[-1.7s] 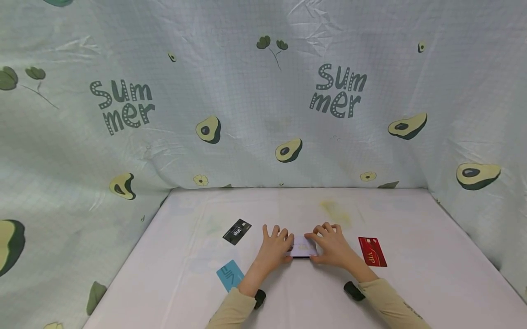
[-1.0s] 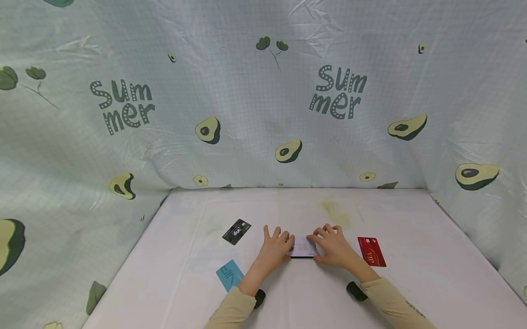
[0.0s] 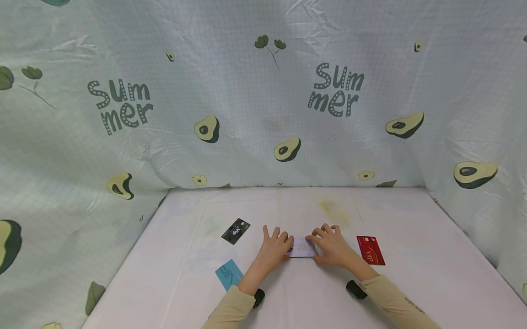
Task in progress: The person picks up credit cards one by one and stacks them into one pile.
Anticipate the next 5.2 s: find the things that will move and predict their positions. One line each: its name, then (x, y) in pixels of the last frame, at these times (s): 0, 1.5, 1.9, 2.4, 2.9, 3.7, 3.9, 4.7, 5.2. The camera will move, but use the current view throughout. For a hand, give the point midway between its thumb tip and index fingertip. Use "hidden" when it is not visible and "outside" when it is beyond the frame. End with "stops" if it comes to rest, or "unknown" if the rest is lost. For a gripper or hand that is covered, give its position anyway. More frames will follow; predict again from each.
left hand: (287, 247) (286, 250) (286, 251) (279, 257) (263, 264) (241, 275) (235, 274) (219, 274) (221, 284)
right hand: (306, 247) (304, 249) (301, 252) (294, 256) (284, 263) (263, 272) (256, 275) (236, 299) (242, 294)

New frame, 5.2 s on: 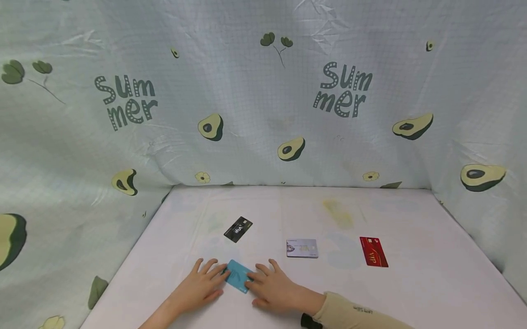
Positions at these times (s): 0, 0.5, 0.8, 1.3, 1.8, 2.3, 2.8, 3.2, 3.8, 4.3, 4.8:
light blue VIP card: (238, 276) (242, 279) (243, 279) (245, 279) (243, 284) (243, 285) (242, 284) (241, 282) (244, 280) (251, 281) (260, 280)
left hand: (223, 281) (230, 287) (231, 283) (235, 279) (234, 280) (233, 280) (232, 280) (233, 278) (235, 278) (242, 281) (250, 280)
right hand: (244, 292) (246, 281) (248, 278) (251, 280) (249, 280) (248, 279) (247, 281) (247, 280) (251, 278) (258, 280) (268, 280)

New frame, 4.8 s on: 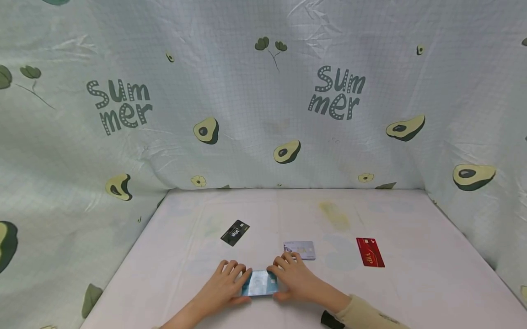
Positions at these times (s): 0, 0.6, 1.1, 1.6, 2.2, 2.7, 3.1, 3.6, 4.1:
light blue VIP card: (259, 283) (276, 280) (286, 275) (297, 269) (303, 258) (301, 251) stops
left hand: (248, 284) (262, 281) (272, 277) (283, 269) (291, 257) (288, 251) stops
right hand: (266, 282) (282, 280) (293, 275) (304, 269) (311, 257) (307, 251) stops

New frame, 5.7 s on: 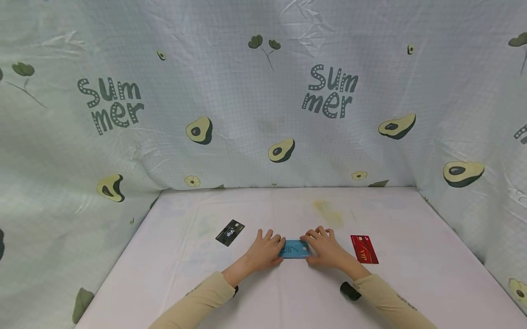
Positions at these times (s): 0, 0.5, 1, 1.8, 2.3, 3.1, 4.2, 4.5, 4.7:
left hand: (280, 248) (281, 250) (279, 253) (263, 260) (246, 253) (223, 236) stops
right hand: (299, 248) (297, 249) (294, 250) (280, 255) (263, 250) (246, 235) (229, 231) (233, 233) (235, 235)

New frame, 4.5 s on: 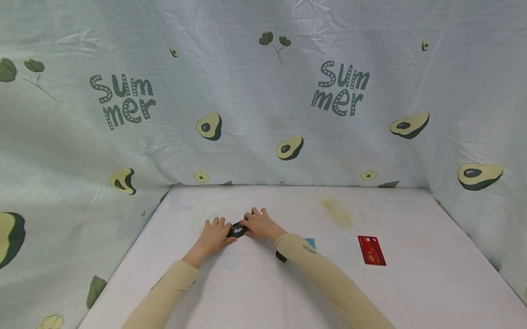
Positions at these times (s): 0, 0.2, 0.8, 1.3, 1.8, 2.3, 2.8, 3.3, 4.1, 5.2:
black VIP card: (238, 229) (238, 231) (239, 232) (239, 232) (239, 231) (240, 231) (241, 231) (244, 234) (245, 237) (262, 245)
left hand: (229, 234) (228, 233) (229, 233) (229, 234) (229, 234) (230, 233) (231, 233) (233, 235) (235, 239) (253, 247)
right hand: (240, 229) (242, 231) (243, 230) (241, 230) (244, 231) (244, 230) (243, 231) (244, 233) (247, 237) (264, 246)

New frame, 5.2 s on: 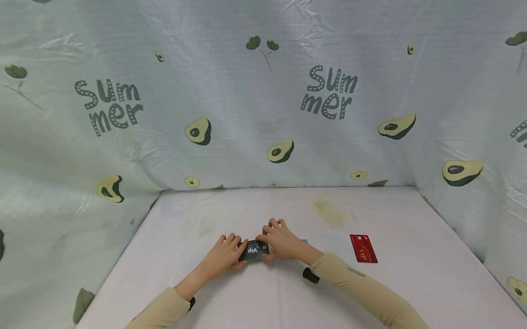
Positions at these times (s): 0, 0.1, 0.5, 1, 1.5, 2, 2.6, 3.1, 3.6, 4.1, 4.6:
black VIP card: (254, 249) (255, 250) (262, 251) (271, 250) (279, 250) (285, 249) (291, 247) stops
left hand: (244, 251) (246, 252) (253, 253) (261, 252) (268, 251) (273, 250) (278, 248) stops
right hand: (256, 249) (258, 250) (264, 251) (274, 251) (281, 251) (290, 250) (296, 247) stops

